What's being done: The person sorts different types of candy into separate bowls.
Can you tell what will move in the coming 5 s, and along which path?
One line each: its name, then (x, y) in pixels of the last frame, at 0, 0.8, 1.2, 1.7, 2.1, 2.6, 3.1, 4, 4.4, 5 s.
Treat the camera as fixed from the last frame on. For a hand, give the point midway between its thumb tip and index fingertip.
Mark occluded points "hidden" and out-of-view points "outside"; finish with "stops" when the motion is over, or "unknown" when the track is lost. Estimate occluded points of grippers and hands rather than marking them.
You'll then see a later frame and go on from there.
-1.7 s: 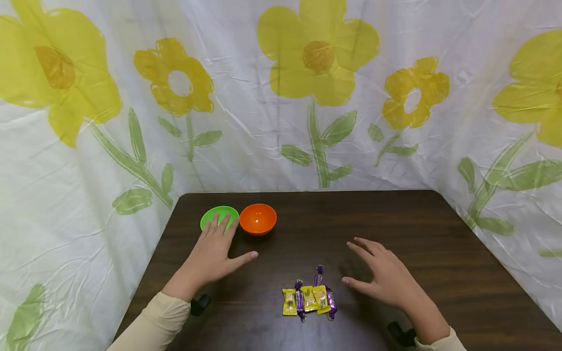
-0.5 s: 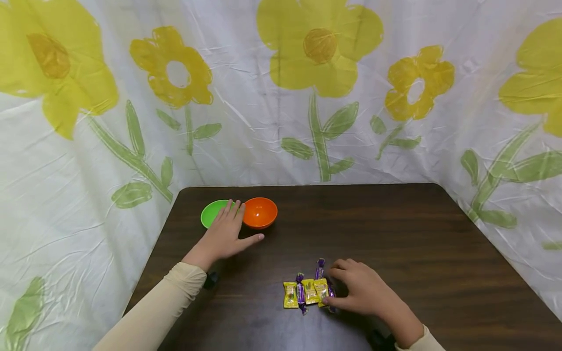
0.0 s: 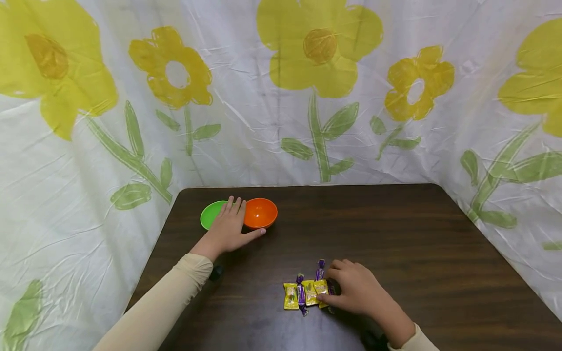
yellow wrapped candy: (322, 292) (322, 288) (324, 286) (327, 285) (327, 284) (323, 279) (319, 266) (288, 223) (273, 214) (257, 217)
right hand: (317, 292) (316, 289) (318, 289) (325, 290) (328, 289) (325, 284) (317, 271) (284, 229) (270, 218) (272, 219)

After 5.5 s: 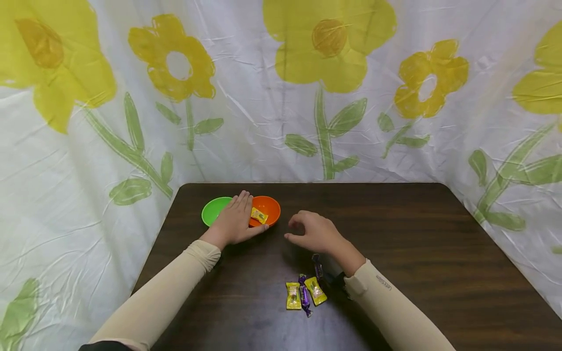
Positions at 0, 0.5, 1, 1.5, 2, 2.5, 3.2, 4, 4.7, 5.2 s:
yellow wrapped candy: (316, 291) (316, 291) (316, 291) (316, 291) (314, 288) (313, 287) (312, 285) (312, 283) (313, 269) (306, 245)
right hand: (284, 234) (294, 260) (301, 282) (308, 292) (314, 294) (314, 294) (311, 293) (315, 291) (313, 276) (304, 251)

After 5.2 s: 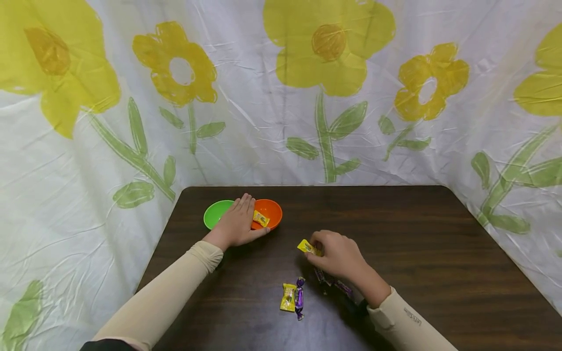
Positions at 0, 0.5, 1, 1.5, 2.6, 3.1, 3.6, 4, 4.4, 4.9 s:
yellow wrapped candy: (307, 248) (289, 223) (274, 217) (272, 222) stops
yellow wrapped candy: (289, 297) (289, 297) (289, 297) (289, 297) (289, 297) (288, 298) (285, 300) (284, 299) (282, 291) (281, 284)
right hand: (305, 254) (286, 228) (269, 214) (275, 218) (286, 281) (282, 290) (282, 295) (283, 296) (280, 291) (281, 285)

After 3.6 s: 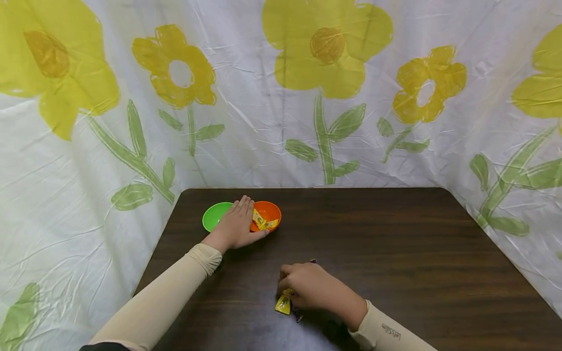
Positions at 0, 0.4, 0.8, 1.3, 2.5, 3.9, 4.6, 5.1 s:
yellow wrapped candy: (284, 302) (282, 301) (280, 293) (280, 286) (304, 230) (267, 217) (261, 225) (261, 225)
right hand: (281, 298) (282, 298) (279, 293) (280, 287) (303, 235) (268, 218) (278, 226) (293, 243)

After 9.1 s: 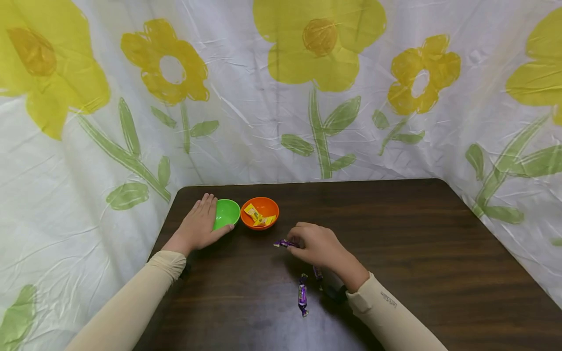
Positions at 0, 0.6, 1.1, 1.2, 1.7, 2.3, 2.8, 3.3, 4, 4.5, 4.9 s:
purple twist-wrapped candy: (289, 244) (258, 217) (240, 213) (238, 211) (224, 222) stops
right hand: (285, 249) (251, 220) (235, 214) (233, 213) (229, 211) (259, 234) (287, 258) (308, 271) (314, 279) stops

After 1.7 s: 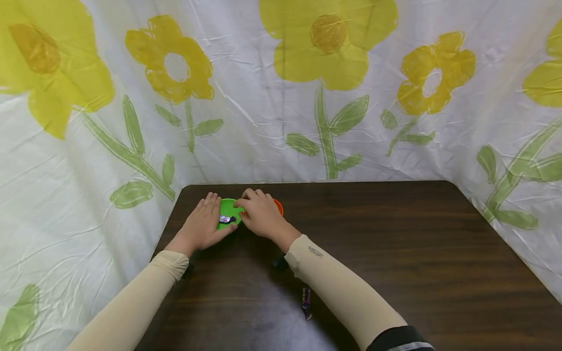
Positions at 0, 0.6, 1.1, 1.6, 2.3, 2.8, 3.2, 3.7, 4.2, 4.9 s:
purple twist-wrapped candy: (322, 278) (322, 278) (322, 278) (321, 275) (319, 271) (320, 274) (316, 274) (307, 272) (301, 269) (284, 250)
right hand: (233, 211) (262, 235) (290, 260) (312, 274) (318, 282) (319, 284) (320, 281) (315, 277) (307, 273) (289, 253)

